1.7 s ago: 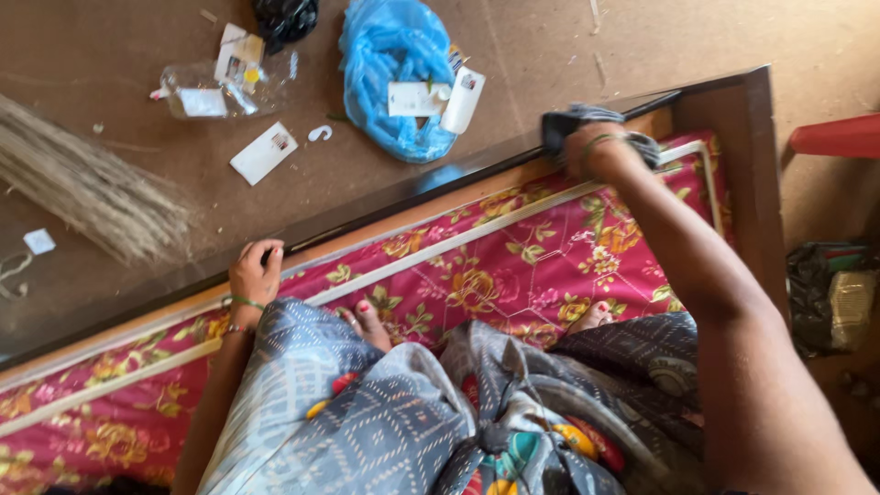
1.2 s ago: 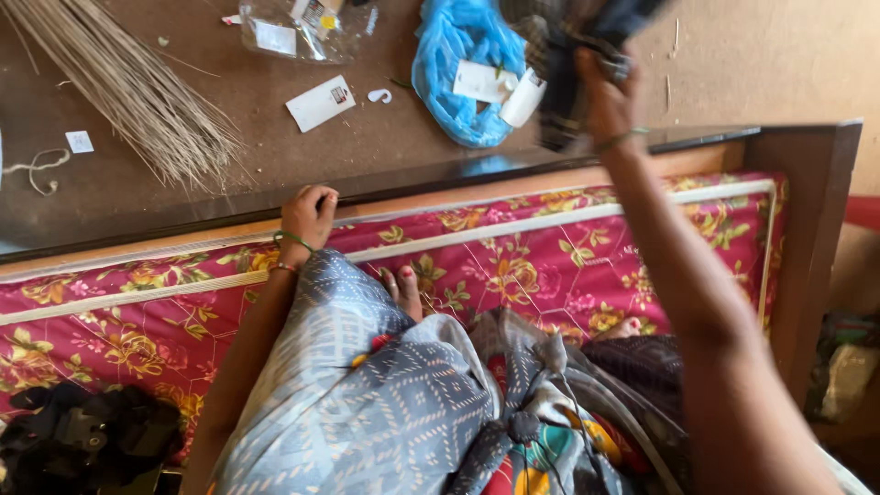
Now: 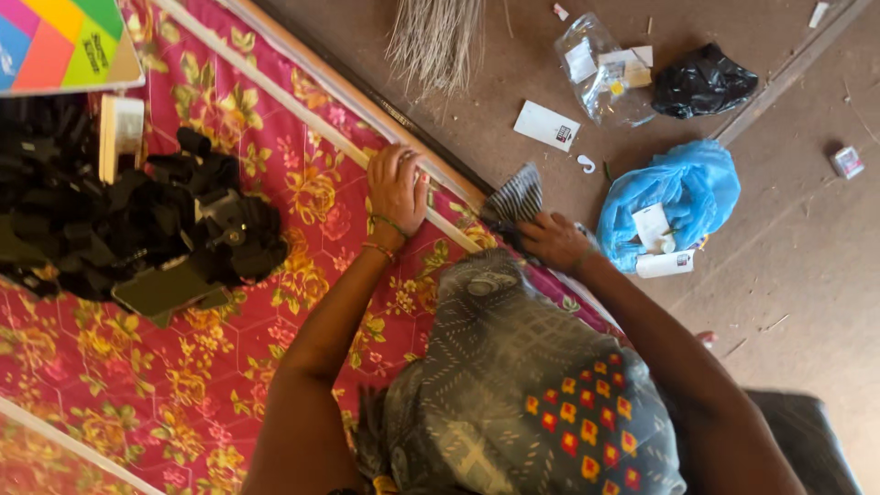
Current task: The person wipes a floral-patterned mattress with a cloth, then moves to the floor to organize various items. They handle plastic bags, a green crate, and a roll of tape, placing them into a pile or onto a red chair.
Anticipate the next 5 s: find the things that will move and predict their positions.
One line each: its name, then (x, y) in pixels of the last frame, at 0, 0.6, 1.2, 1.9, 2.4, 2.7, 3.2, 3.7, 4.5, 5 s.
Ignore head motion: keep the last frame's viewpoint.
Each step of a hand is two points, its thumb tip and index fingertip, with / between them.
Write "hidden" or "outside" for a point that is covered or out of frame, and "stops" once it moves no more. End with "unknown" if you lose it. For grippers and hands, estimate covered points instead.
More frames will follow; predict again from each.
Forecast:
dark striped wiping cloth: (513, 209) (448, 150) (467, 125) outside (420, 140) (316, 8) outside outside (409, 123) (747, 245)
left hand: (422, 175)/(419, 156) (393, 164)/(372, 142) (396, 165)/(373, 143) (395, 171)/(371, 145) (400, 170)/(372, 144) (402, 167)/(376, 144) (404, 165)/(379, 142) (405, 164)/(380, 140) (398, 160)/(375, 140) (396, 160)/(376, 141)
right hand: (532, 252)/(523, 244) (468, 193)/(470, 186) (499, 170)/(480, 154) outside (451, 174)/(436, 163) outside outside (289, 12)/(286, 5) (427, 142)/(411, 121) (697, 241)/(684, 233)

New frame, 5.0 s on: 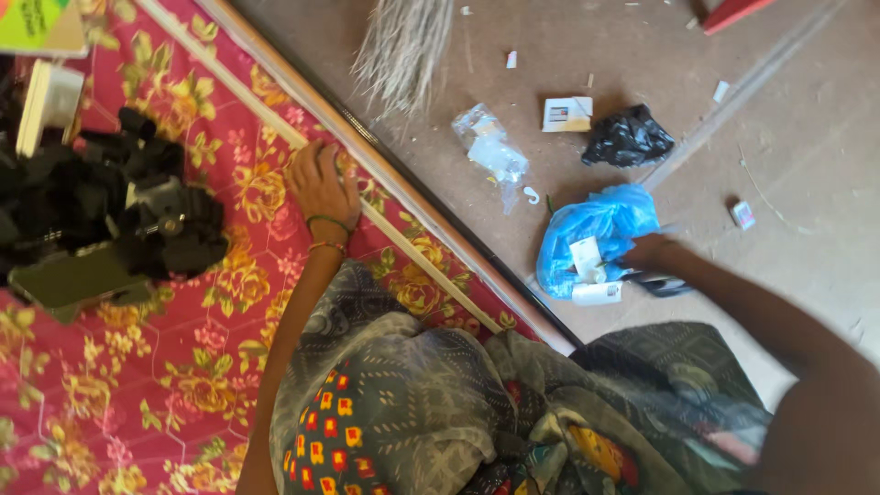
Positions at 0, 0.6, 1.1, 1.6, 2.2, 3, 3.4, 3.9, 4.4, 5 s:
dark striped wiping cloth: (657, 279) (691, 350) (629, 399) (618, 393) (626, 424) (682, 446) (675, 476) outside outside outside
left hand: (350, 167)/(331, 147) (364, 160)/(348, 135) (554, 95)/(528, 59) (865, 182)/(857, 147) outside outside outside outside outside outside
right hand: (618, 272)/(608, 265) (698, 389)/(705, 365) (659, 439)/(681, 426) (669, 446)/(694, 439) (673, 455)/(693, 469) outside outside outside outside outside

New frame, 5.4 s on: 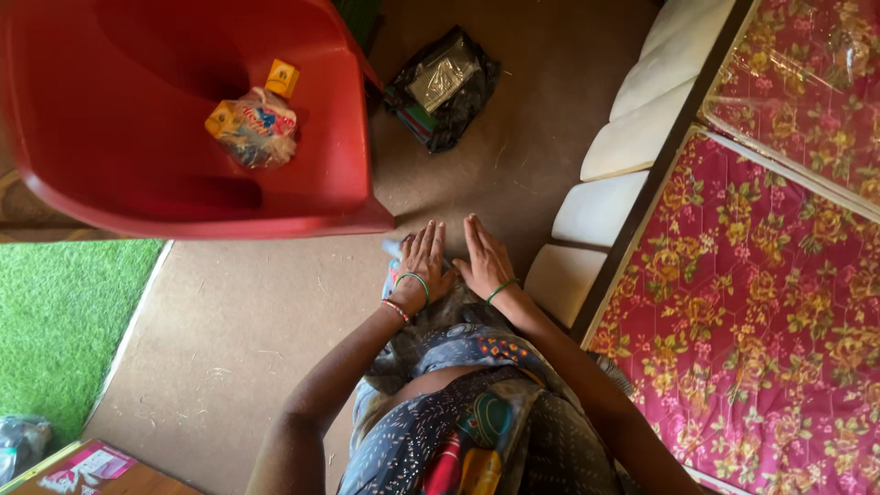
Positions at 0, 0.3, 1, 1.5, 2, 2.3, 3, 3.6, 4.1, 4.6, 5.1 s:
black plastic bag with folded mats: (443, 96) (443, 96) (443, 96) (443, 96) (443, 96) (454, 95) (481, 60) (541, 53) outside outside outside
striped towel in clear packet: (443, 76) (443, 76) (443, 76) (444, 88) (426, 133) (417, 119) (437, 49) outside outside outside outside
left hand: (453, 274)/(437, 225) (462, 172)/(452, 146) (433, 118)/(427, 117) (420, 97)/(404, 92) (423, 143)/(418, 142) (407, 129)/(403, 124) (434, 65)/(434, 68) (491, 7)/(494, 4) outside outside outside
right hand: (458, 261)/(471, 218) (504, 196)/(512, 169) (442, 91)/(443, 100) (445, 94)/(461, 101) (466, 121)/(466, 127) (439, 131)/(438, 132) (519, 80)/(521, 79) (530, 100)/(524, 67) (559, 22)/(562, 8) outside outside

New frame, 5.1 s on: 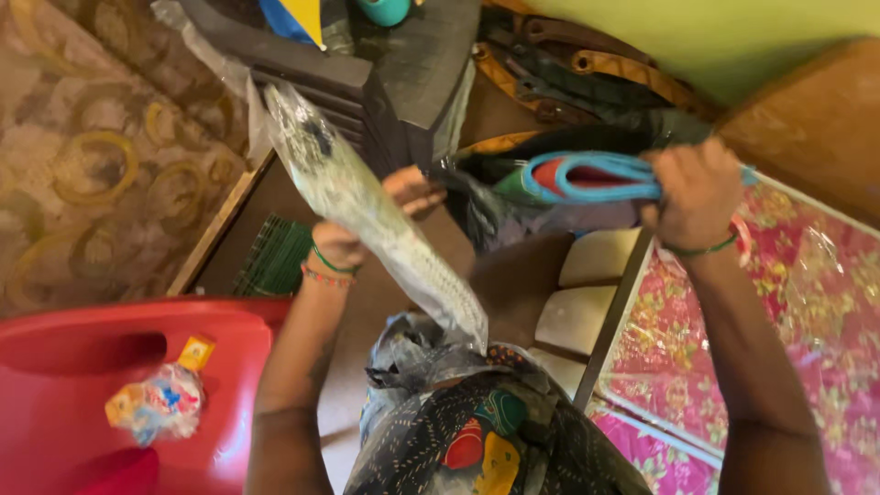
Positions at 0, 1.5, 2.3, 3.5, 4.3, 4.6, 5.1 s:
black plastic bag with folded mats: (577, 186) outside (351, 0) stops
striped towel in clear packet: (369, 213) (330, 132) outside outside stops
left hand: (356, 229)/(422, 174) (345, 123)/(321, 126) (395, 34)/(382, 34) (411, 225)/(411, 221) (361, 341)/(365, 335) (314, 308)/(317, 308) (251, 289)/(214, 297)
right hand: (640, 186)/(647, 168) outside outside outside (371, 221)/(353, 218) (354, 245)/(331, 242) (296, 260)/(271, 254)

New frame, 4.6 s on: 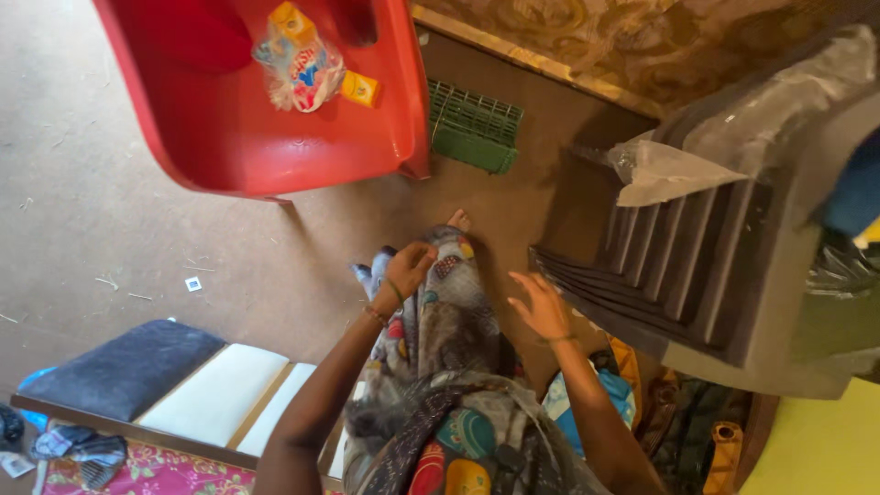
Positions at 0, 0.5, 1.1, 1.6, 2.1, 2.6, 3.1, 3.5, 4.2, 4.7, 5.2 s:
roll of green plastic mesh: (472, 127) (472, 127) (463, 126) (531, 183) (474, 239) (525, 354) outside outside outside (848, 494) (809, 450)
left hand: (432, 258)/(431, 255) (443, 158)/(428, 118) (445, 164)/(427, 134) (443, 175)/(429, 130) (437, 238)/(459, 246) (456, 328)/(474, 339) (571, 490)/(572, 494) (619, 492)/(611, 490) (660, 454)/(647, 450) (653, 420)/(641, 416) (593, 404)/(588, 399)
right hand: (512, 303)/(513, 276) (477, 166)/(482, 135) (474, 169)/(480, 157) (519, 233)/(527, 236) (485, 390)/(512, 356) outside outside outside outside (763, 484)/(781, 485) (767, 475)/(775, 476)

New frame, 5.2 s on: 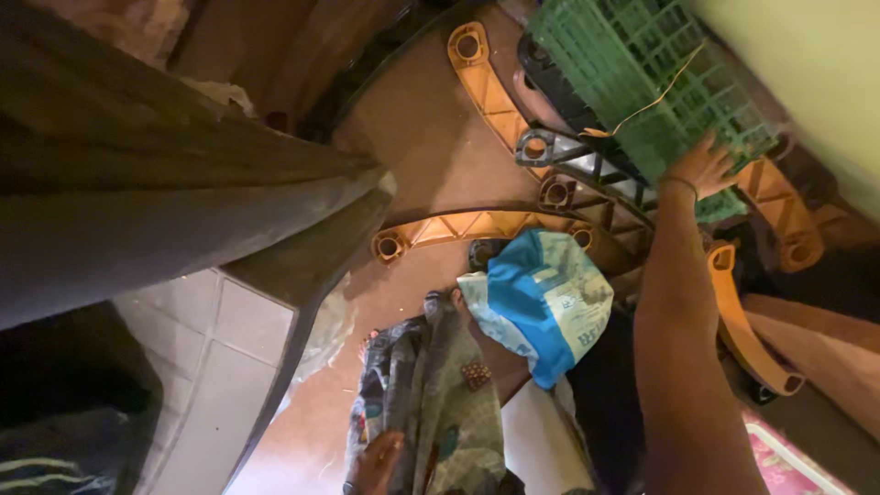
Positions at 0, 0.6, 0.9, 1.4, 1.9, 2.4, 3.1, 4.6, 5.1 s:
roll of green plastic mesh: (649, 99) (547, 259) stops
blue and white cloth bag: (540, 302) (540, 302) (538, 304) (537, 291) (538, 294) (493, 387) (517, 356) (561, 409) (435, 376)
left hand: (403, 435)/(405, 425) (381, 461)/(386, 447) (353, 471)/(360, 454) (380, 477)/(387, 467) (401, 445)/(405, 437) (477, 388)/(477, 375) (380, 461)/(384, 448) outside outside
right hand: (707, 140)/(718, 123) (608, 277)/(620, 247) (568, 352)/(587, 322) (535, 346)/(546, 316) (536, 335)/(539, 337) (492, 488)/(491, 466) outside outside outside

